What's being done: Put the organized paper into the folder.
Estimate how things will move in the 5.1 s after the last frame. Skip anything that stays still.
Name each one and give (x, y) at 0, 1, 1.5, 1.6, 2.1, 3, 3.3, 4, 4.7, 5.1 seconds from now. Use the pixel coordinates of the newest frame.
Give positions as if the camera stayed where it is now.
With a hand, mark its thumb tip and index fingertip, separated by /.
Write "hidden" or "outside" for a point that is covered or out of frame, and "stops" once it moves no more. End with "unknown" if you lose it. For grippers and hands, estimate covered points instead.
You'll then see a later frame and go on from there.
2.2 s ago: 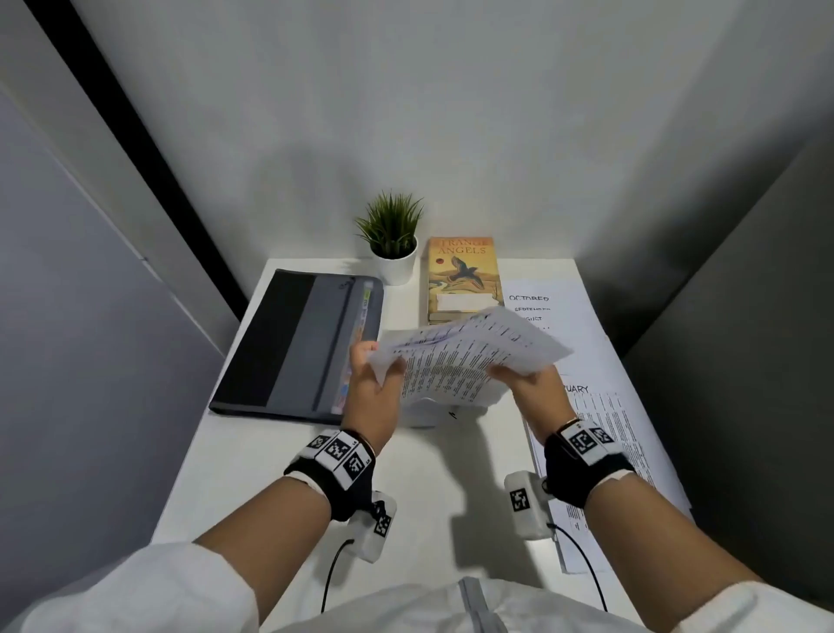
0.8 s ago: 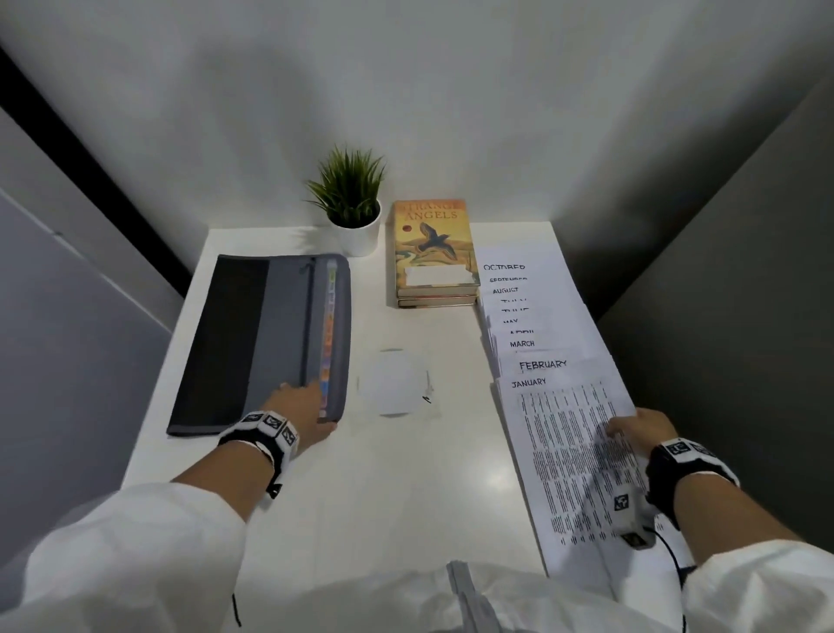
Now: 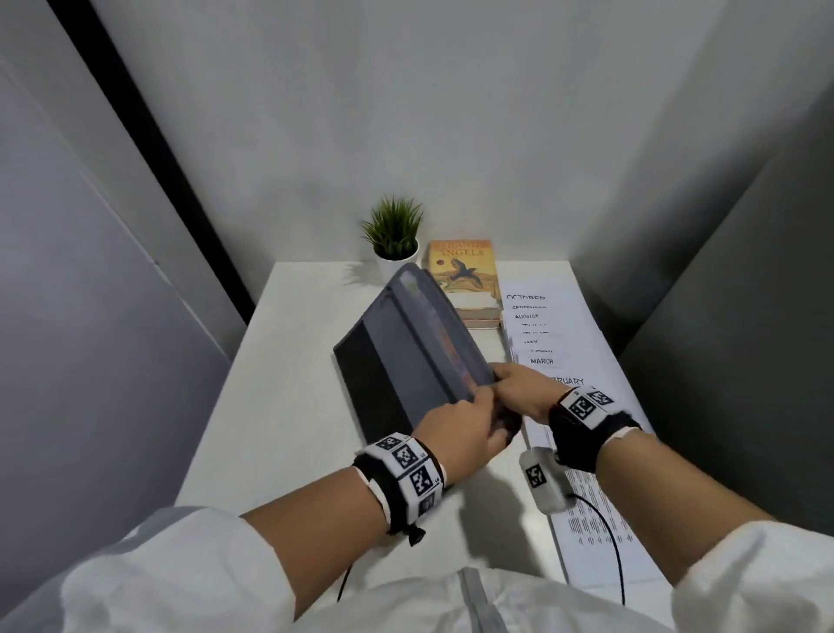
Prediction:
grey accordion folder: (414, 363) (435, 398) (439, 386) (441, 388) (441, 388) (429, 409) (428, 410) (423, 399) stops
January papers: (589, 496) (589, 496) (597, 474) (597, 475) (599, 480) (407, 268) (422, 316) (385, 347) (374, 344) (395, 349)
left hand: (501, 426)/(485, 399) (407, 379)/(419, 367) (414, 379)/(420, 369) (415, 380)/(419, 369) (409, 382)/(415, 370) (401, 396)/(420, 378) (402, 384)/(418, 372) (402, 387)/(422, 360) stops
right hand: (474, 395)/(469, 394) (557, 345)/(565, 329) (663, 545)/(680, 539) (665, 534)/(667, 530) (650, 528)/(655, 524) (496, 279)/(496, 283) (501, 286)/(504, 296) (470, 353)/(464, 357) (441, 359)/(443, 358) (457, 313)/(444, 314)

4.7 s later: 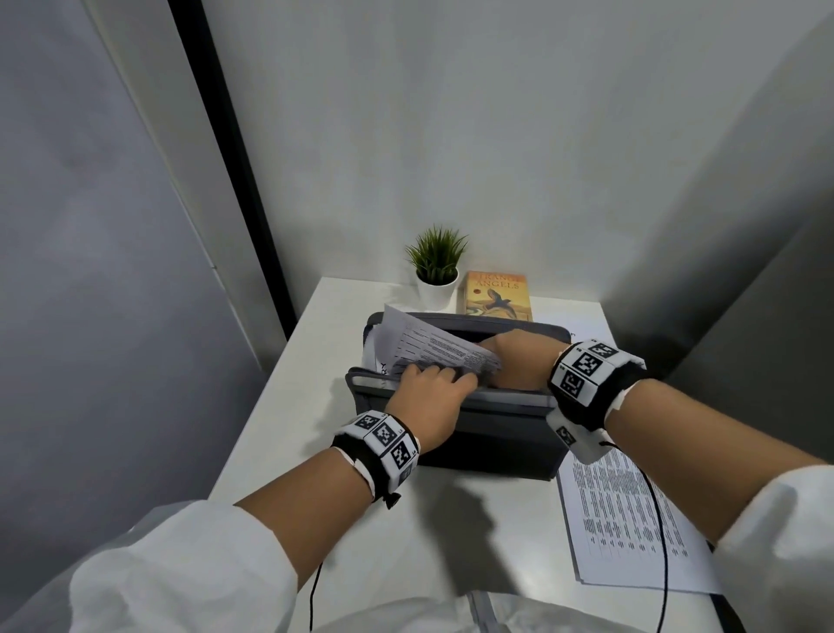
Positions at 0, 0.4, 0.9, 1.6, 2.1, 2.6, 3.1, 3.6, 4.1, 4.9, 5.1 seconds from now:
January papers: (434, 348) (457, 352) hidden hidden hidden hidden hidden hidden hidden hidden hidden
February papers: (631, 509) (631, 509) (631, 509) (631, 509) (631, 509) (631, 509) (639, 491) (654, 346) (471, 279) (487, 316) (483, 317)
left hand: (448, 398)/(465, 378) (450, 397)/(467, 378) (448, 396)/(463, 379) (455, 404)/(461, 393) (450, 391)/(458, 383) (460, 393)/(453, 392) (458, 397)/(451, 396) (455, 393)/(453, 390) (441, 397)/(455, 393) (443, 388)/(440, 376) (446, 391)/(428, 391)
right hand: (484, 374)/(485, 374) (503, 332)/(491, 332) (481, 377)/(479, 376) (499, 381)/(501, 392) (557, 331)/(552, 338) (676, 583)/(701, 580) (665, 537)/(669, 547) (698, 391)/(684, 386) (549, 315)/(541, 301) (573, 306)/(546, 298) (567, 306)/(542, 297)

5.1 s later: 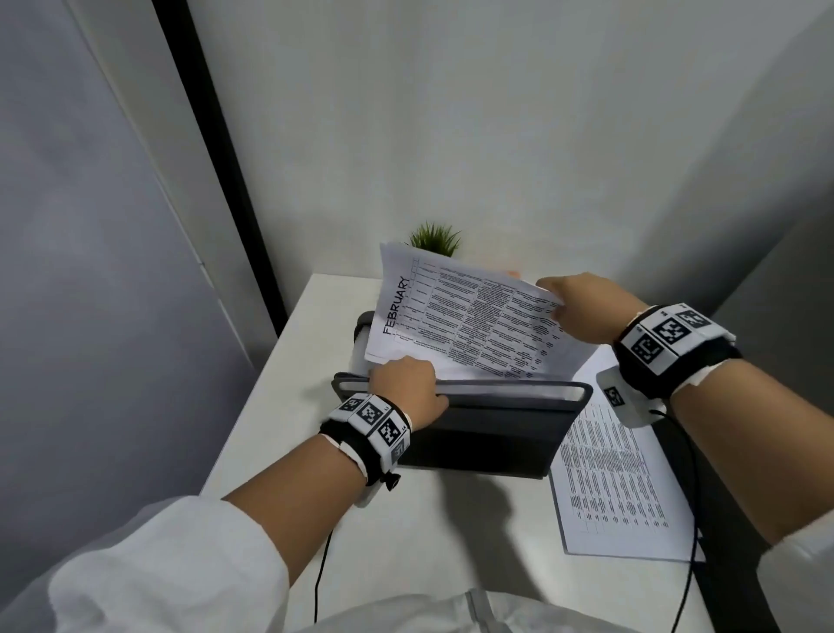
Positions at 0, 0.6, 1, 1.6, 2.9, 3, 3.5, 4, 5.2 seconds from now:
February papers: (476, 317) (460, 371) hidden hidden hidden hidden hidden hidden hidden
March papers: (612, 470) (612, 470) (612, 470) (612, 470) (603, 463) (607, 465) (633, 205) (482, 322) hidden
left hand: (438, 392)/(419, 392) (439, 390)/(422, 383) (440, 394)/(429, 378) (435, 390)/(431, 391) (435, 395)/(431, 394) (434, 396)/(431, 394) (427, 391)/(435, 385) (424, 392)/(440, 380) (437, 394)/(432, 374)
right hand: (561, 305)/(536, 295) (512, 361)/(501, 350) (504, 363)/(501, 367) (515, 334)/(518, 365) (646, 510)/(650, 505) (654, 494)/(655, 491) (674, 286)/(674, 283) (551, 313)/(549, 314) (506, 359)/(507, 353)

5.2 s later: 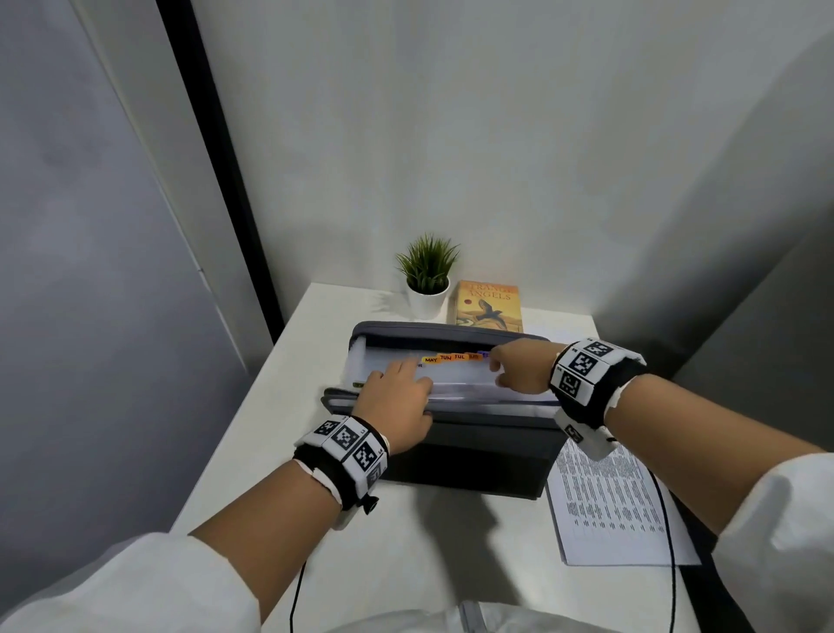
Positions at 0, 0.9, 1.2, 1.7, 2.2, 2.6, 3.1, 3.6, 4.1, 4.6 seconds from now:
grey accordion folder: (452, 412) (456, 409) (458, 408) (460, 405) (460, 408) (461, 408) (463, 429) (454, 415) stops
April papers: (615, 493) (615, 493) (615, 493) (626, 473) (637, 426) (570, 230) (478, 330) (440, 374) hidden hidden
left hand: (428, 410)/(423, 389) (462, 409)/(461, 401) (465, 403)/(464, 396) (463, 404)/(460, 400) (454, 412)/(461, 401) (445, 410)/(469, 397) (438, 416)/(450, 405) (437, 412)/(410, 407) (436, 413)/(421, 391) (460, 417)/(460, 382)
right hand: (499, 375)/(501, 369) (560, 352)/(555, 360) (669, 510)/(678, 519) (656, 501)/(656, 515) (661, 448)/(664, 446) (605, 290)/(605, 294) (538, 326)/(536, 327) (509, 376)/(500, 363) (507, 386)/(497, 375) (508, 391)/(496, 382)

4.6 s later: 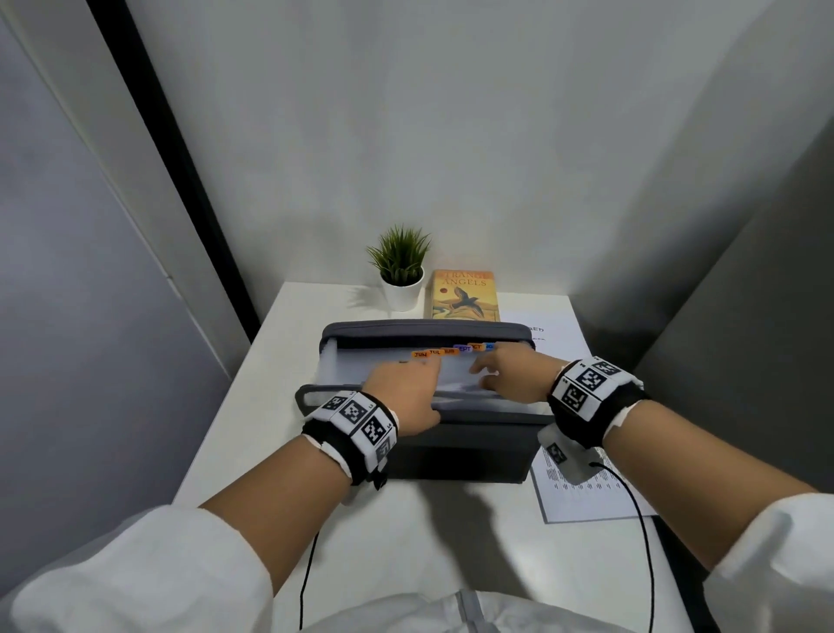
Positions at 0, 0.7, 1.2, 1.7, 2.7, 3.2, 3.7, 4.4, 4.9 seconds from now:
May papers: (586, 483) (586, 483) (602, 432) (629, 215) (435, 333) (413, 367) hidden hidden hidden
left hand: (434, 408)/(433, 373) (432, 392)/(437, 385) (433, 391)/(436, 388) (424, 400)/(441, 383) (429, 406)/(387, 403) (429, 404)/(388, 398) (424, 408)/(400, 380) (425, 418)/(414, 375) (436, 395)/(431, 386)
right hand: (481, 378)/(470, 370) (643, 476)/(648, 482) (616, 464)/(625, 465) (637, 273)/(636, 274) (503, 305)/(488, 303) (488, 351)/(481, 353) (488, 366)/(474, 367) (473, 373)/(473, 379) (609, 385)/(607, 393)

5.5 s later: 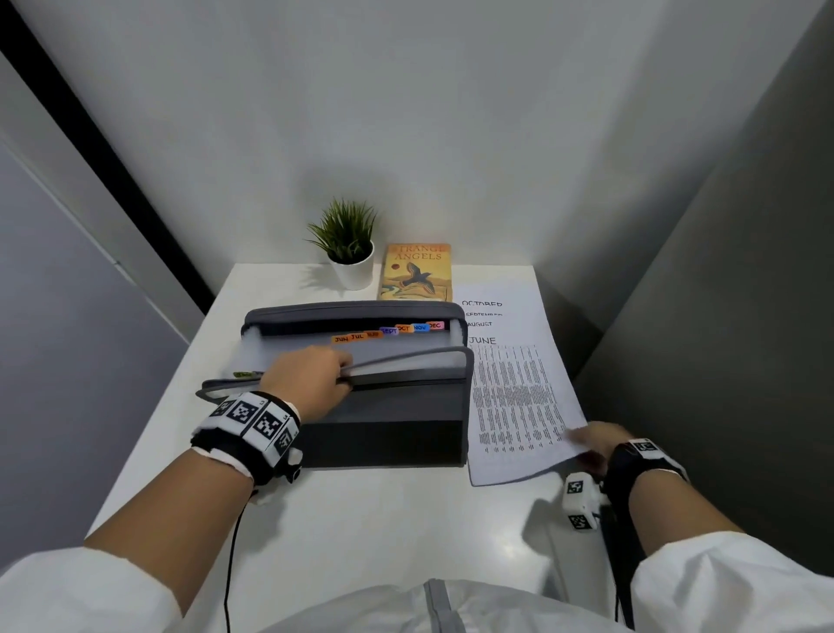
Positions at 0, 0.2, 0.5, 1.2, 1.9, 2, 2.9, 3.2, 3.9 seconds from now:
June papers: (521, 402) (519, 403) (518, 385) (303, 260) (304, 359) (313, 372) hidden hidden hidden
July papers: hidden hidden hidden (491, 439) (491, 439) (491, 439) (491, 439) (491, 439) (526, 397)
left hand: (348, 377)/(340, 378) (347, 384)/(338, 384) (357, 398)/(345, 386) (354, 408)/(349, 387) (329, 407)/(314, 374) (326, 411)/(318, 372) (325, 408)/(318, 374) (356, 405)/(358, 365) (362, 391)/(345, 385)
right hand: (563, 432)/(569, 440) (549, 432)/(556, 435) (558, 402)/(567, 397) (418, 288)/(415, 289) (396, 340)/(399, 344) (391, 348)/(393, 349) (404, 364)/(400, 355) (402, 362)/(402, 370) (577, 434)/(587, 444)

